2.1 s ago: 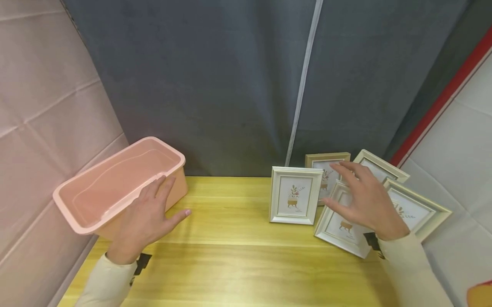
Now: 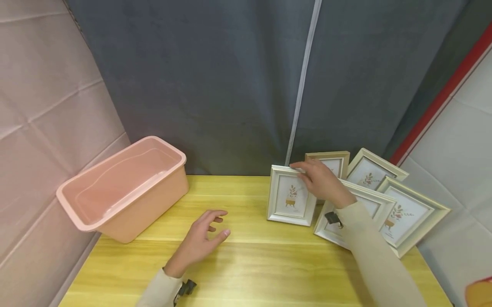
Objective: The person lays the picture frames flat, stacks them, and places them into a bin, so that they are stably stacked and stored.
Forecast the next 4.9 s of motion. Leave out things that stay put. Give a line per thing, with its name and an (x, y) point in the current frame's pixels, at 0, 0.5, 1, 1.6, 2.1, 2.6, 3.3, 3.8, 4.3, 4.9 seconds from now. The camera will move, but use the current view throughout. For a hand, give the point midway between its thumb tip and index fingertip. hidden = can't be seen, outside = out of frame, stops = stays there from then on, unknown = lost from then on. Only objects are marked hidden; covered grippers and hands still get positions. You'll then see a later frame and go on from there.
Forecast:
white picture frame: (292, 195) (287, 201) (281, 210) (273, 228) (268, 237) (269, 239) (269, 237) (269, 236) (267, 239) (260, 244)
left hand: (229, 224) (235, 224) (239, 223) (250, 221) (254, 227) (253, 235) (239, 235) (239, 244) (236, 243) (227, 238)
right hand: (296, 171) (291, 177) (289, 183) (285, 196) (285, 205) (290, 208) (298, 211) (301, 217) (299, 226) (291, 243)

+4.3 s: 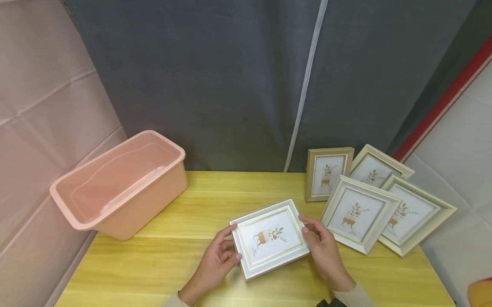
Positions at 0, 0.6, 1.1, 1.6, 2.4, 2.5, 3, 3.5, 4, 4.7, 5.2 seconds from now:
white picture frame: (269, 238) (261, 243) (261, 247) (262, 247) (256, 249) stops
left hand: (238, 242) (228, 236) (230, 237) (231, 238) stops
right hand: (302, 224) (293, 241) (290, 245) (290, 246) (301, 237) (304, 234) (328, 214) (361, 200) (380, 188) (372, 193) (369, 193)

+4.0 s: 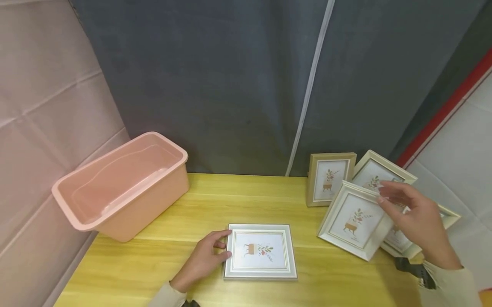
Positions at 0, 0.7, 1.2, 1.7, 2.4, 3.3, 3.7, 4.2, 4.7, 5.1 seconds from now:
white picture frame: (357, 220) (357, 220) (355, 222) (353, 227) (343, 225) (306, 232) (294, 237) (286, 249) stops
left hand: (231, 245) (231, 245) (231, 245) (231, 245) (231, 244) (244, 231) (257, 228) (265, 236) (263, 238) (258, 236)
right hand: (382, 193) (375, 198) (372, 198) (372, 201) (367, 200) (333, 206) (321, 210) (313, 217) stops

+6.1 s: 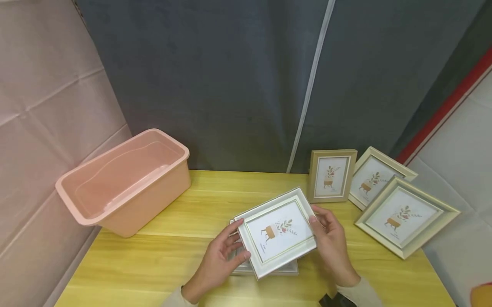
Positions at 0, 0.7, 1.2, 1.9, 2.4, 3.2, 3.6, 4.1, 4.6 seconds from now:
white picture frame: (278, 232) (272, 233) (266, 237) (262, 243) stops
left hand: (245, 238) (238, 234) (230, 232) (228, 233) (230, 234) stops
right hand: (312, 213) (307, 220) (298, 227) (291, 235) (291, 235) (292, 237) (293, 233) (302, 219) (318, 195)

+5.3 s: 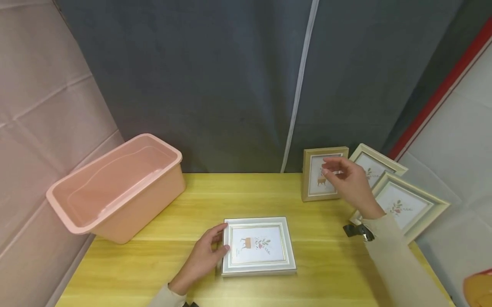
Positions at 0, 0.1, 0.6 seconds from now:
right hand: (325, 166) (326, 162) (328, 146)

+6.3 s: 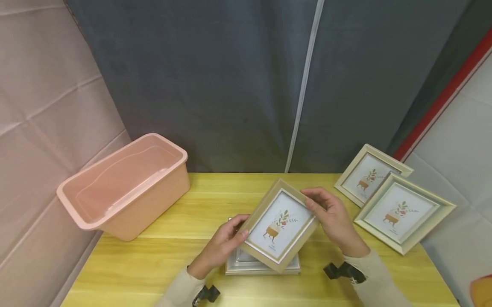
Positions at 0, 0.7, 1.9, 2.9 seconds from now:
tan wooden picture frame: (278, 226) (270, 224) (264, 235) (262, 239)
left hand: (252, 226) (238, 227) (230, 230) (230, 231)
right hand: (305, 198) (301, 202) (295, 229) (291, 236)

